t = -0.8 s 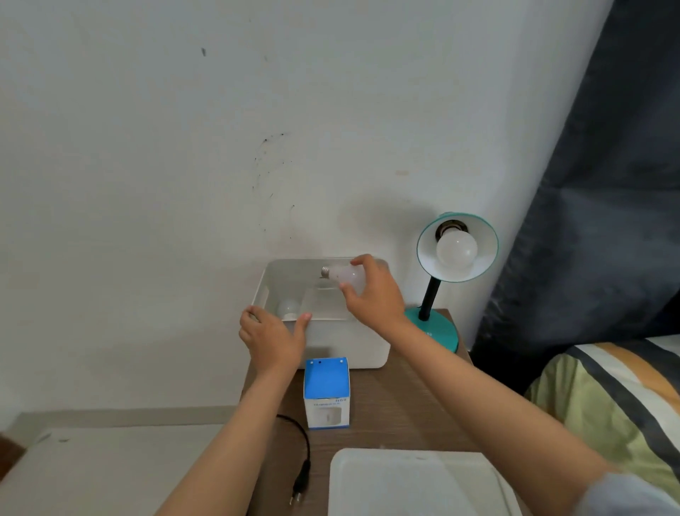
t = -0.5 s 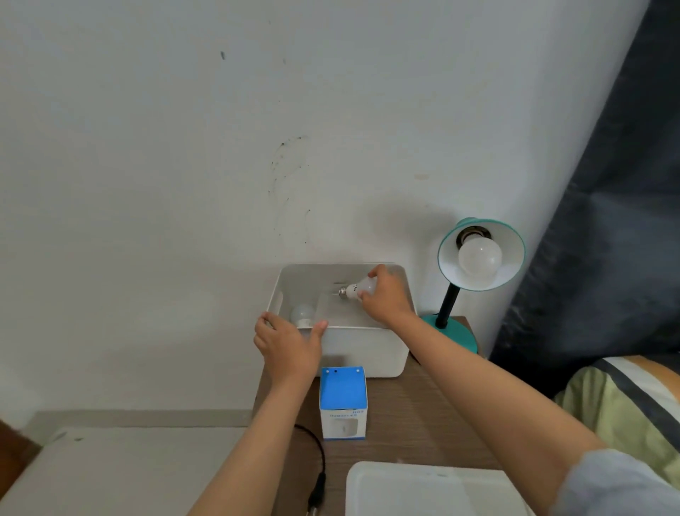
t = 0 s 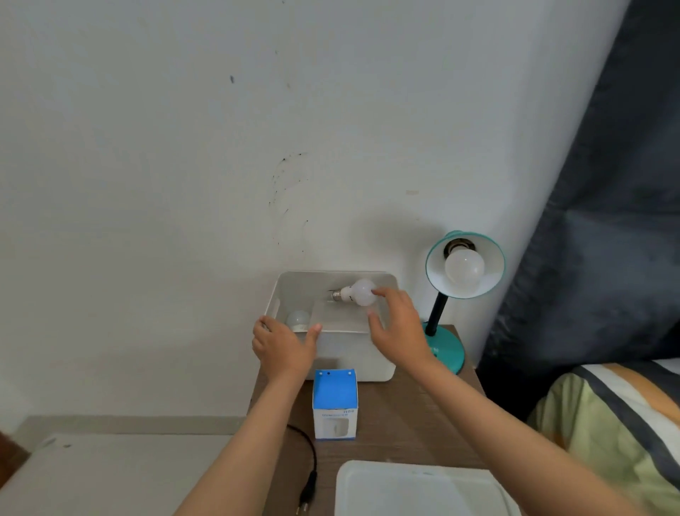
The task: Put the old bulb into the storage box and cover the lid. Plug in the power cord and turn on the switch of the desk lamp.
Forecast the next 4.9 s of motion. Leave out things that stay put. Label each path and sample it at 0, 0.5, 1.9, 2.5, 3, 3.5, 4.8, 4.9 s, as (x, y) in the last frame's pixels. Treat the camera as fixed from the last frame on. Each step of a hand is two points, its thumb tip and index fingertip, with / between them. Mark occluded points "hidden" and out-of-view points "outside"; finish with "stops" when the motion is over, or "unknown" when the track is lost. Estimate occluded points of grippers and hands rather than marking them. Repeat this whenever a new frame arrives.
white storage box lid: (423, 492) (423, 492) (336, 298) stops
black power cord plug: (308, 490) (308, 490) (308, 490) (308, 490) (310, 486) (274, 470) (235, 470) (235, 470)
left hand: (317, 321)/(260, 315) (369, 493)/(321, 463) (308, 308)/(284, 308) (304, 325)/(272, 303) outside/(219, 475) outside/(213, 481) outside/(354, 478) (408, 502)/(391, 450)
right hand: (369, 311)/(372, 292) outside/(487, 506) (371, 312)/(382, 297) (364, 327)/(374, 311) (299, 483)/(311, 479) (262, 473)/(274, 455) (389, 448)/(394, 450) (417, 423)/(420, 421)

